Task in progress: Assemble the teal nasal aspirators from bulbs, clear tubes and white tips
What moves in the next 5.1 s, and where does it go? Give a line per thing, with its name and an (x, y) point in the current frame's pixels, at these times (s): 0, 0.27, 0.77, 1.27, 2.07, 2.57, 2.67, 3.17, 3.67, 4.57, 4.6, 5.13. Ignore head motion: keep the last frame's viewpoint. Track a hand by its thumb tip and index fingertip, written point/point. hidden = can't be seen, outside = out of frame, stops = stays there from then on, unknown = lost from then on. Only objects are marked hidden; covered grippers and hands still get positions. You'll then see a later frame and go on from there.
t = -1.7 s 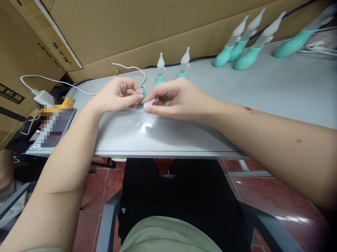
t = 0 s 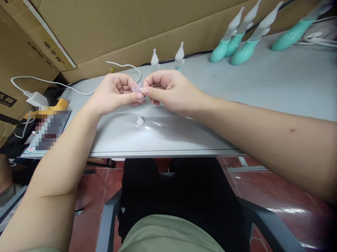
clear plastic tube: (136, 90) (136, 90) (137, 90) (137, 88) (137, 90) (137, 90) (136, 91) (136, 92) (137, 96) (135, 98) (135, 98) (134, 106)
left hand: (150, 98)/(135, 94) (149, 99)/(135, 95) (148, 97)/(135, 94) (152, 95)/(134, 92) (149, 97)/(137, 95) (148, 98)/(137, 95) (148, 99)/(136, 95) (150, 103)/(135, 96) (149, 110)/(135, 100) (141, 111)/(134, 102) (141, 111)/(134, 102) (135, 112)/(132, 108)
right hand: (132, 92)/(145, 93) (129, 91)/(144, 94) (129, 91)/(145, 94) (133, 91)/(145, 92) (130, 90)/(146, 94) (128, 94)/(146, 94) (127, 96)/(145, 94) (131, 98)/(145, 96) (131, 101)/(146, 97) (142, 103)/(146, 97) (143, 104)/(145, 99) (148, 112)/(144, 113)

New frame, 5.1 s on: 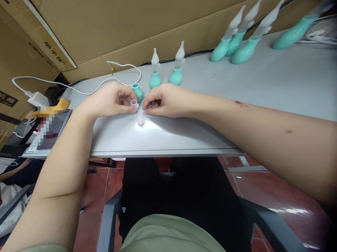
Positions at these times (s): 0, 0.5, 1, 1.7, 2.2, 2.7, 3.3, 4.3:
white silicone tip: (141, 120) (141, 120) (139, 118) (140, 77) (144, 79) stops
left hand: (136, 112)/(133, 107) (139, 97)/(129, 91) (134, 113)/(135, 117) (141, 72)/(131, 76) (148, 79)/(138, 85) (150, 79)/(138, 89) (146, 81)/(137, 88) (152, 78)/(137, 88)
right hand: (149, 111)/(145, 112) (148, 105)/(143, 108) (153, 101)/(144, 106) (131, 88)/(140, 87) (136, 82)/(141, 76) (139, 82)/(149, 77) (134, 83)/(151, 78) (136, 83)/(150, 79)

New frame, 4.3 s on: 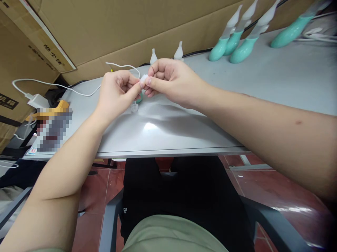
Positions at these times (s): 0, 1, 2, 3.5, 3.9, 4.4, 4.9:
white silicone tip: (144, 80) (143, 77) (130, 114) (135, 118) stops
teal bulb: (155, 81) (155, 81) (155, 81) (155, 81) (152, 85) (158, 70) (176, 60)
clear plastic tube: (154, 67) (154, 67) (154, 67) (154, 67) (149, 75) (158, 51) (186, 41)
white silicone tip: (153, 57) (153, 57) (153, 57) (153, 57) (145, 69) (160, 33) (205, 25)
left hand: (152, 79)/(137, 88) (145, 78)/(133, 87) (125, 117)/(128, 115) (139, 84)/(124, 93) (139, 81)/(126, 92) (149, 75)/(140, 61) (172, 69)/(170, 70)
right hand: (135, 84)/(149, 79) (132, 85)/(147, 80) (149, 116)/(146, 116) (134, 73)/(148, 61) (135, 81)/(152, 75) (158, 48)/(165, 48) (153, 47)/(176, 50)

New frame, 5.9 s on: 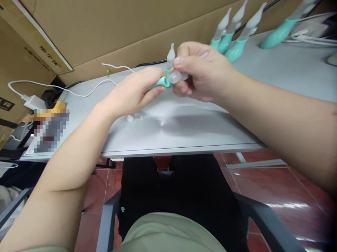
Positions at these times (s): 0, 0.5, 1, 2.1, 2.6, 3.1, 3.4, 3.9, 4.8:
teal bulb: (162, 83) (155, 89) (155, 92) hidden hidden hidden hidden hidden (156, 96)
clear plastic tube: (177, 76) (185, 63) (176, 80) (163, 85) (163, 90) (165, 91) (164, 92) (157, 89) (157, 84)
white silicone tip: (200, 58) (211, 44) (192, 62) (179, 72) (176, 79) (172, 84) (172, 85) (169, 114) (163, 121)
left hand: (167, 86)/(158, 92) (157, 95)/(163, 90) (152, 92)/(156, 86) (167, 88)/(160, 92) (167, 96)/(159, 94) (163, 96)/(153, 98) (163, 99)/(158, 98) (157, 97)/(155, 92) (166, 93)/(153, 83)
right hand: (162, 69)/(187, 66) (166, 55)/(189, 55) (157, 77)/(176, 75) (152, 85)/(172, 75) (154, 86)/(175, 83) (156, 85)/(176, 84) (160, 81)/(178, 81) (162, 118)/(163, 118) (153, 93)/(168, 89)

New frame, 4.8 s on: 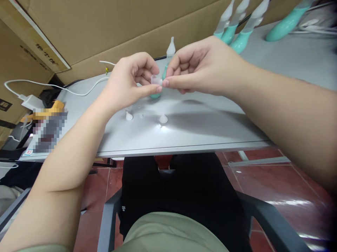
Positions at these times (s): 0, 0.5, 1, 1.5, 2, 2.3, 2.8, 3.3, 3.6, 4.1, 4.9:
clear plastic tube: (156, 80) (155, 75) (162, 83) (164, 83) (158, 70) (157, 69) (158, 67) (158, 67) (158, 68) (157, 70) (157, 100)
left hand: (165, 90)/(153, 80) (178, 82)/(149, 76) (187, 78)/(150, 79) (170, 83)/(164, 80) (163, 77)/(159, 64) (169, 72)/(159, 65) (162, 72)/(154, 64) (167, 78)/(156, 63) (170, 76)/(156, 65) (174, 81)/(153, 64) (151, 107)/(158, 100)
right hand: (152, 90)/(168, 86) (150, 83)/(163, 79) (146, 87)/(161, 89) (158, 95)/(163, 94) (155, 82)/(156, 73) (151, 75)/(160, 69) (155, 70)/(165, 67) (163, 67)/(163, 65) (161, 68)/(165, 67) (163, 70)/(168, 68) (174, 100)/(169, 100)

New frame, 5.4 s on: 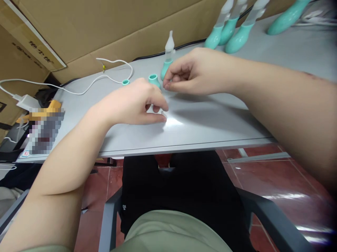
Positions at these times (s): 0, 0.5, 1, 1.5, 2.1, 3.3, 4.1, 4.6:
white silicone tip: (163, 114) (164, 75) (160, 67) (160, 68) (158, 65) (161, 68) (157, 110) (157, 115)
left hand: (162, 117)/(160, 118) (159, 76)/(149, 88) (166, 80)/(152, 73) (161, 81)/(161, 73) (162, 74)/(156, 70) (164, 76)/(161, 78) (149, 109)/(156, 114) (158, 107)/(161, 108)
right hand: (168, 88)/(167, 90) (151, 68)/(161, 76) (151, 77)/(162, 67) (151, 80)/(161, 70) (150, 68)/(154, 67) (152, 80)/(168, 66) (174, 108)/(170, 109) (168, 88)/(170, 89)

